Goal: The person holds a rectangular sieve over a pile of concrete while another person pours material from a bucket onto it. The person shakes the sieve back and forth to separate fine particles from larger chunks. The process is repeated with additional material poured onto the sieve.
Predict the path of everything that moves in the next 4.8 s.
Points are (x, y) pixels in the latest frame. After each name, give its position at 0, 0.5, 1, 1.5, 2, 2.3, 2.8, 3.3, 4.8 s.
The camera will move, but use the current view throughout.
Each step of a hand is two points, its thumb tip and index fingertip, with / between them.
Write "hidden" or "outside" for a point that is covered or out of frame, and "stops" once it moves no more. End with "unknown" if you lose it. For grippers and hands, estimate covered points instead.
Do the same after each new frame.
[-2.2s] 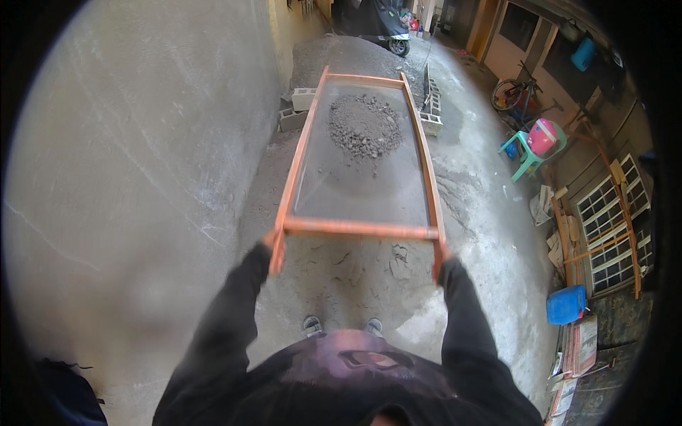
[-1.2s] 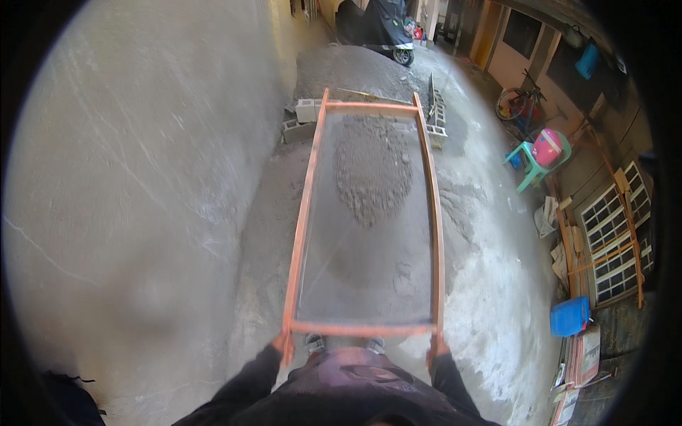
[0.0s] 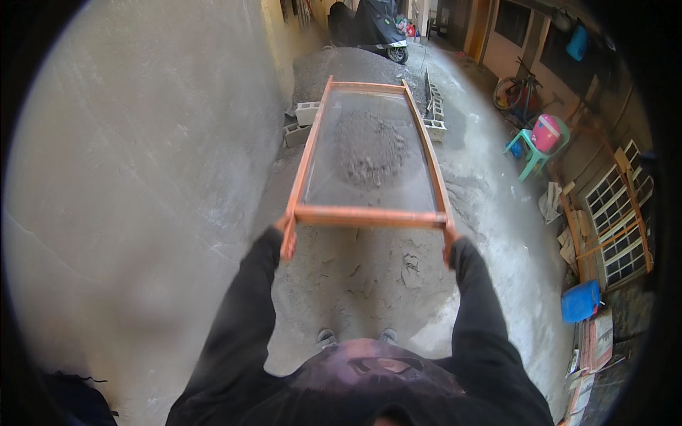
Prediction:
wood-framed rectangular mesh sieve: (369, 145) (373, 208) (370, 155) (370, 177) (370, 198) (370, 177) (369, 189) (367, 142) (369, 186)
left hand: (287, 217)/(292, 242) (295, 328)/(306, 342) (288, 232)/(292, 255) (294, 278)/(302, 297) (290, 311)/(301, 330) (293, 277)/(300, 300) (290, 300)/(297, 317) (289, 213)/(291, 237) (293, 296)/(303, 314)
right hand: (451, 225)/(446, 248) (452, 321)/(439, 335) (456, 237)/(449, 259) (452, 275)/(445, 297) (454, 306)/(442, 323) (454, 276)/(445, 297) (451, 299)/(438, 314) (450, 222)/(443, 247) (449, 291)/(442, 310)

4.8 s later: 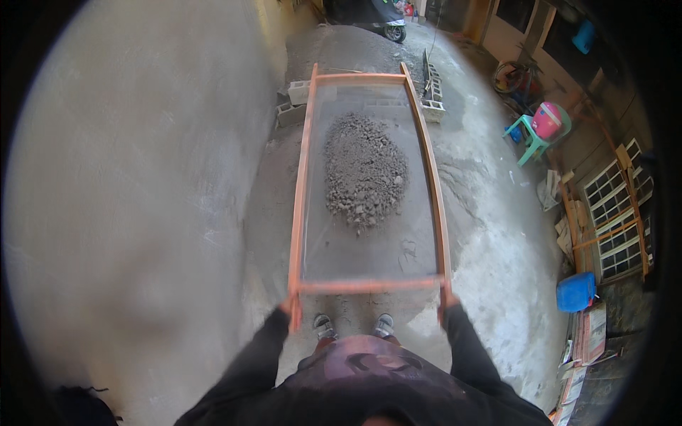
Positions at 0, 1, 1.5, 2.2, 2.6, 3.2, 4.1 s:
wood-framed rectangular mesh sieve: (367, 173) (368, 125) (370, 193) (369, 186) (363, 132) (365, 182) (363, 174)
left hand: (289, 289)/(299, 307) (284, 199)/(286, 224) (296, 327)/(305, 336) (298, 315)/(306, 327) (278, 206)/(283, 231) (290, 306)/(302, 322) (286, 293)/(298, 310)
right hand: (448, 284)/(441, 302) (456, 207)/(449, 231) (453, 316)/(441, 326) (451, 306)/(439, 317) (453, 216)/(447, 238) (452, 297)/(441, 313) (452, 290)/(437, 307)

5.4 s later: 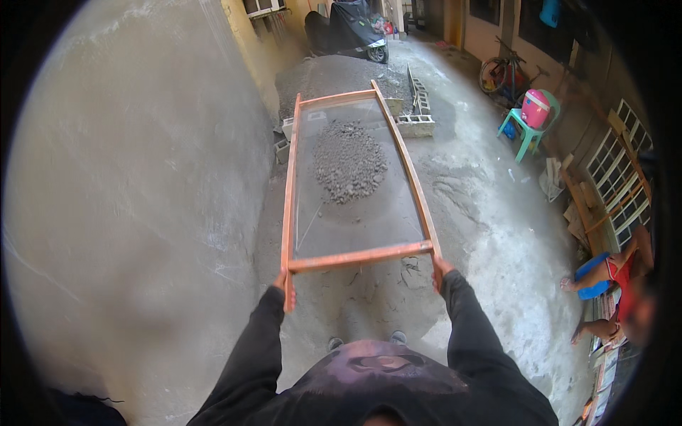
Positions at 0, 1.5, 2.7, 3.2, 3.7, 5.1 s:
wood-framed rectangular mesh sieve: (348, 170) (362, 203) (345, 213) (347, 221) (351, 217) (318, 49)
left hand: (282, 267)/(292, 289) (271, 310)/(281, 326) (282, 337)/(291, 356) (284, 333)/(294, 347) (285, 327)/(291, 348) (219, 41)/(219, 52)
right hand: (436, 253)/(433, 265) (430, 313)/(426, 327) (440, 323)/(428, 343) (435, 323)/(429, 339) (432, 324)/(433, 338) (392, 28)/(392, 27)

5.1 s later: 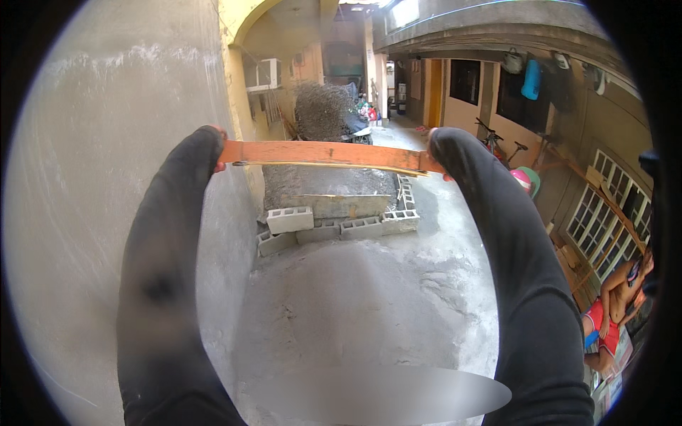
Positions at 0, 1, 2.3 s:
wood-framed rectangular mesh sieve: (328, 160) (380, 280) (356, 340)
left hand: (218, 127)/(217, 141) (297, 393)/(295, 399) outside
right hand: (407, 138)/(405, 136) (455, 353)/(457, 350) outside

